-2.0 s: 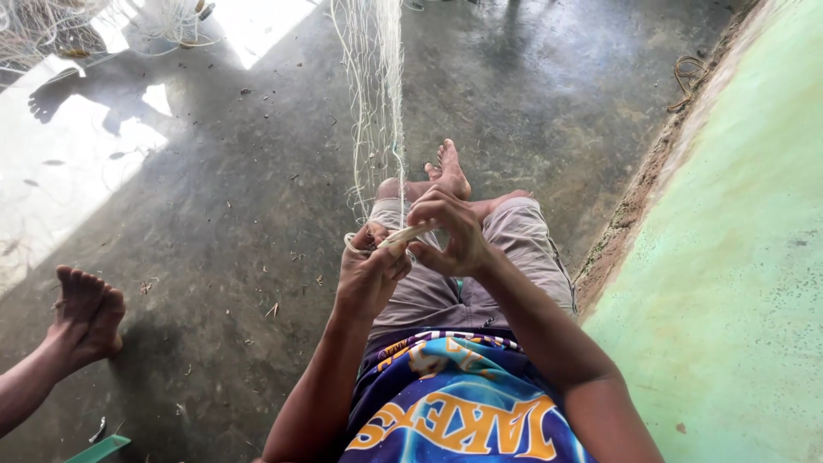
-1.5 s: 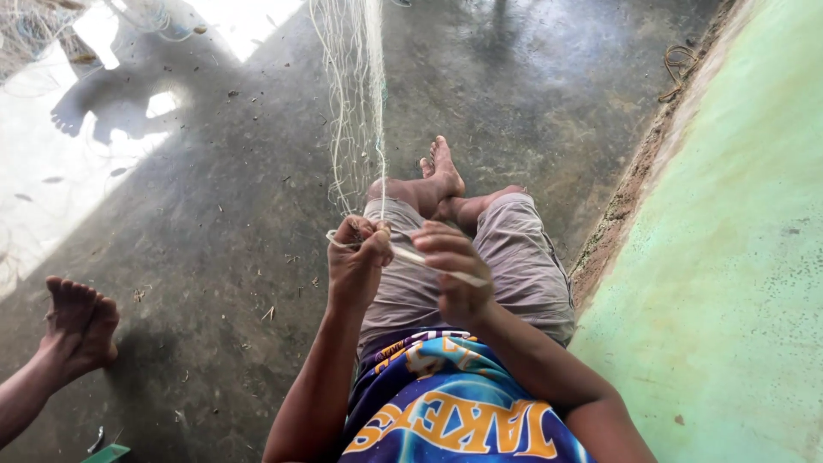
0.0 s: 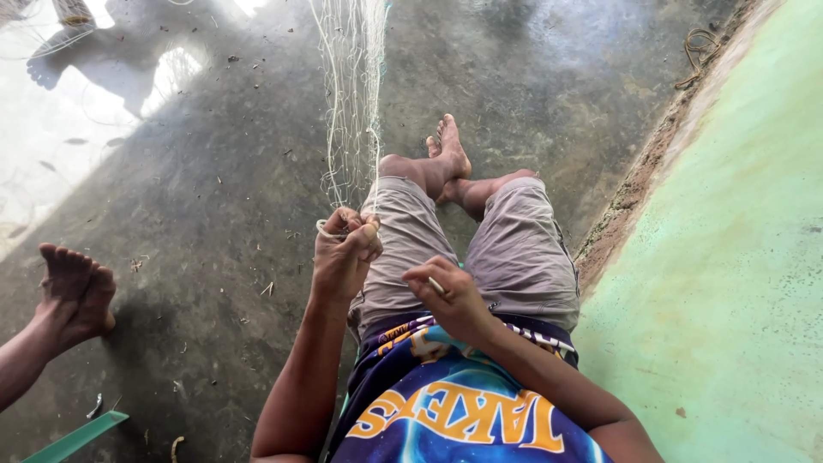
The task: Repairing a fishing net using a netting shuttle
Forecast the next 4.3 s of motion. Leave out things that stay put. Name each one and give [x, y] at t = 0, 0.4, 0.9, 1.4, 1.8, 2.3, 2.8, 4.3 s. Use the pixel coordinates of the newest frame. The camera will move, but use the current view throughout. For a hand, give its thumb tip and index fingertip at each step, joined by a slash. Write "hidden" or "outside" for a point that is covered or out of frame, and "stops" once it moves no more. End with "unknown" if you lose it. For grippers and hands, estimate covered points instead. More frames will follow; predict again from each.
cream netting shuttle: [438, 287] [413, 304] [426, 288] [473, 267] [484, 248] [449, 280] [317, 223] [403, 212]
white fishing net: [354, 103] [358, 108] [336, 106] [334, 105] [342, 102] [339, 98] [344, 82] [359, 103]
left hand: [374, 229]/[356, 227] [375, 238]/[358, 236] [354, 227]/[338, 227] [359, 218]/[337, 225] [364, 226]/[345, 228] [365, 220]/[343, 225] [371, 226]/[356, 235] [385, 227]/[365, 230]
right hand: [410, 282]/[403, 273] [395, 304]/[387, 304] [407, 297]/[399, 297] [439, 276]/[429, 276] [451, 251]/[443, 252] [424, 282]/[414, 284] [329, 205]/[320, 208] [405, 215]/[400, 198]

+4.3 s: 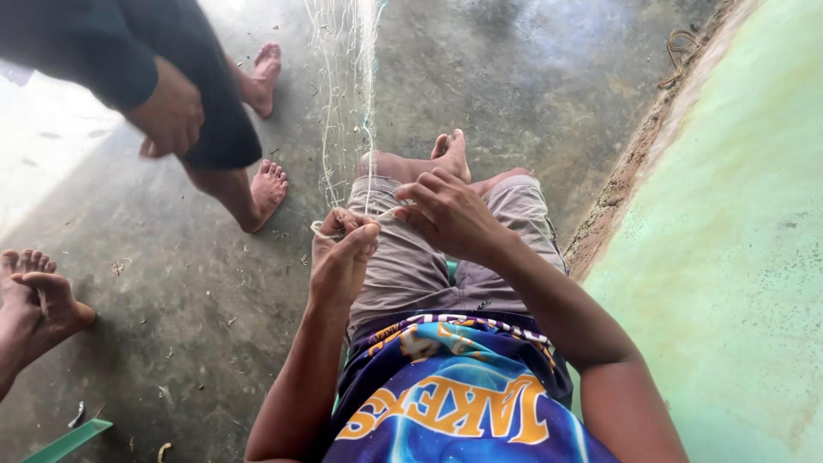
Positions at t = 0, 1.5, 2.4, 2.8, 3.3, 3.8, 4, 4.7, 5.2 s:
cream netting shuttle: [393, 212] [401, 213] [405, 224] [461, 206] [393, 217] [398, 213] [394, 213] [385, 223] [337, 238]
right hand: [396, 215]/[391, 198] [387, 218]/[375, 197] [396, 238]/[399, 212] [463, 221]/[446, 200] [399, 227]/[398, 211] [391, 224]/[384, 210] [392, 222]/[383, 209] [380, 230]/[375, 222] [331, 269]/[333, 214]

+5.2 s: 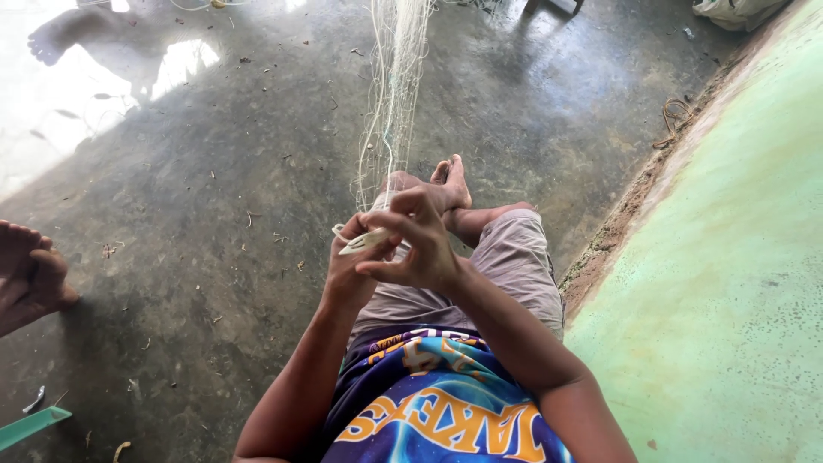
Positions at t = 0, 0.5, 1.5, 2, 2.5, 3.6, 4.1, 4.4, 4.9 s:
cream netting shuttle: [368, 239] [484, 244] [422, 294] [426, 303] [415, 300] [441, 250] [448, 252] [453, 251] [462, 246]
white fishing net: [393, 108] [384, 116] [371, 133] [376, 131] [377, 128] [395, 112] [396, 104] [404, 101] [422, 98]
left hand: [401, 236]/[380, 236] [390, 230]/[371, 228] [376, 242]/[358, 241] [378, 229]/[380, 229] [368, 226]/[375, 233] [328, 212]/[345, 209] [334, 212]/[334, 213] [345, 212]/[340, 209] [375, 198]/[374, 187]
right hand: [358, 268]/[368, 216] [489, 245]/[466, 238] [407, 306]/[397, 306] [408, 312]/[398, 314] [396, 312]/[388, 316] [432, 230]/[427, 228] [439, 234]/[435, 233] [449, 231]/[445, 230] [460, 229]/[447, 229]

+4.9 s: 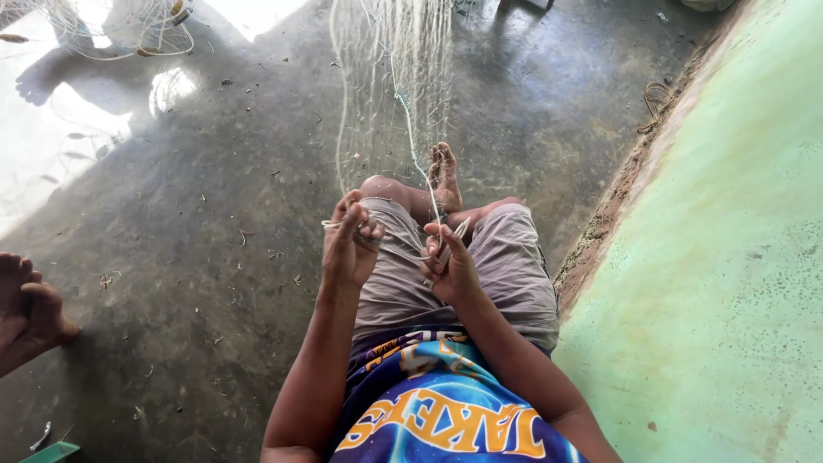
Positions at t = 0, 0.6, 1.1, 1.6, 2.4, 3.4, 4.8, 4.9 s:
cream netting shuttle: [447, 244] [431, 263] [416, 268] [414, 250] [378, 283] [395, 266] [372, 184] [370, 183]
white fishing net: [393, 103] [383, 98] [365, 97] [342, 102] [312, 108] [296, 100] [343, 72] [348, 70]
left hand: [356, 205]/[354, 194] [350, 229]/[355, 218] [292, 262]/[339, 215] [321, 217]/[322, 203] [308, 229]/[308, 210] [243, 269]/[239, 250] [331, 216]/[342, 210] [333, 216]/[344, 210]
right hand: [443, 228]/[431, 229] [422, 240]/[412, 241] [402, 248]/[390, 250] [388, 249]/[377, 245] [343, 300]/[336, 305] [364, 288]/[353, 293] [377, 185]/[377, 179] [374, 183]/[376, 178]

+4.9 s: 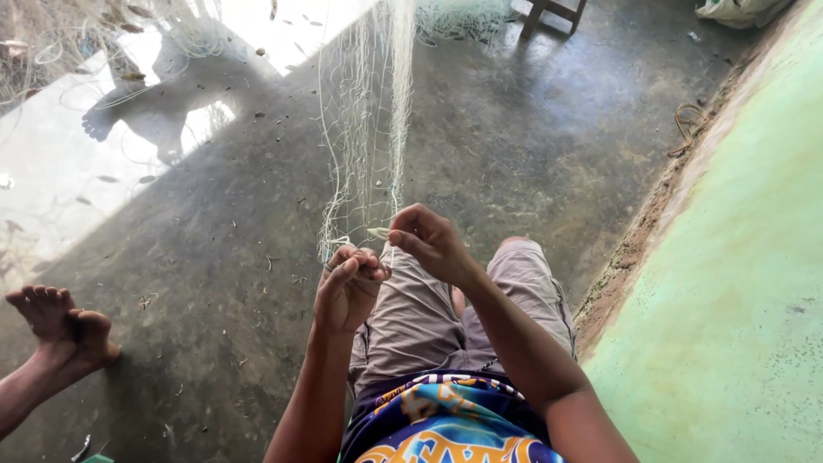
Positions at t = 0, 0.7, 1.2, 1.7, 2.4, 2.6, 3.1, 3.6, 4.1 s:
cream netting shuttle: [386, 234] [495, 234] [409, 379] [428, 260] [414, 266] [413, 272] [486, 256] [457, 315] [424, 347]
white fishing net: [366, 126] [369, 133] [374, 147] [381, 147] [400, 131] [406, 127] [382, 131] [370, 151] [362, 170]
left hand: [350, 263]/[361, 258] [348, 263]/[355, 260] [393, 278]/[379, 275] [384, 275]/[375, 266] [391, 280]/[383, 271] [399, 279]/[391, 271] [358, 264]/[365, 257] [344, 281]/[359, 269] [330, 296]/[352, 288]
right hand: [390, 235]/[392, 229] [508, 226]/[486, 222] [415, 371]/[399, 359] [436, 270]/[433, 247] [418, 265]/[416, 259] [415, 273]/[415, 257] [504, 253]/[478, 246] [463, 319]/[439, 313] [423, 349]/[406, 353]

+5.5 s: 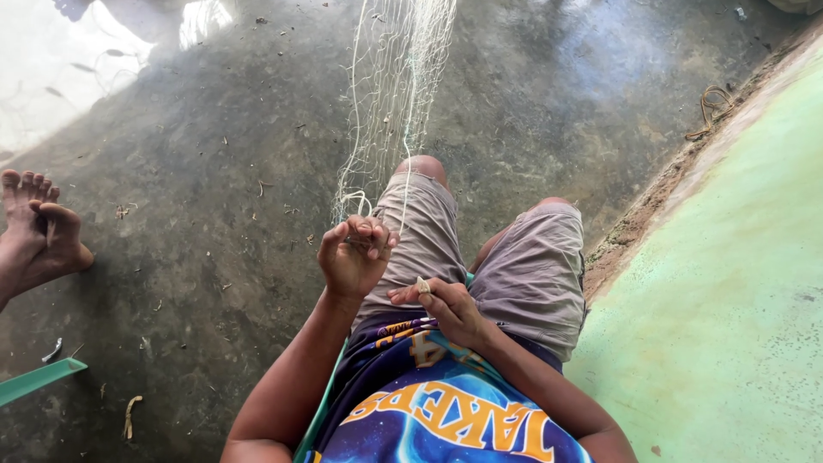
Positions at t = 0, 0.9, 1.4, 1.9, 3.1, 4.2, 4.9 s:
cream netting shuttle: [424, 293] [341, 254] [250, 211] hidden [421, 182] [428, 178] [481, 203]
white fishing net: [393, 105] [394, 59] [370, 53] [375, 65] [408, 60] [419, 63] [424, 58]
left hand: [340, 225]/[363, 231] [365, 184]/[374, 174] [369, 178]/[371, 168] [365, 174]/[371, 169] [384, 173]/[391, 168] [397, 174]/[409, 168] [418, 164]/[423, 159]
right hand: [422, 295]/[406, 302] [423, 271]/[397, 255] [280, 217]/[257, 212] [431, 180]/[426, 182] [409, 194]/[415, 169] [420, 187]/[421, 169] [478, 211]/[470, 185]

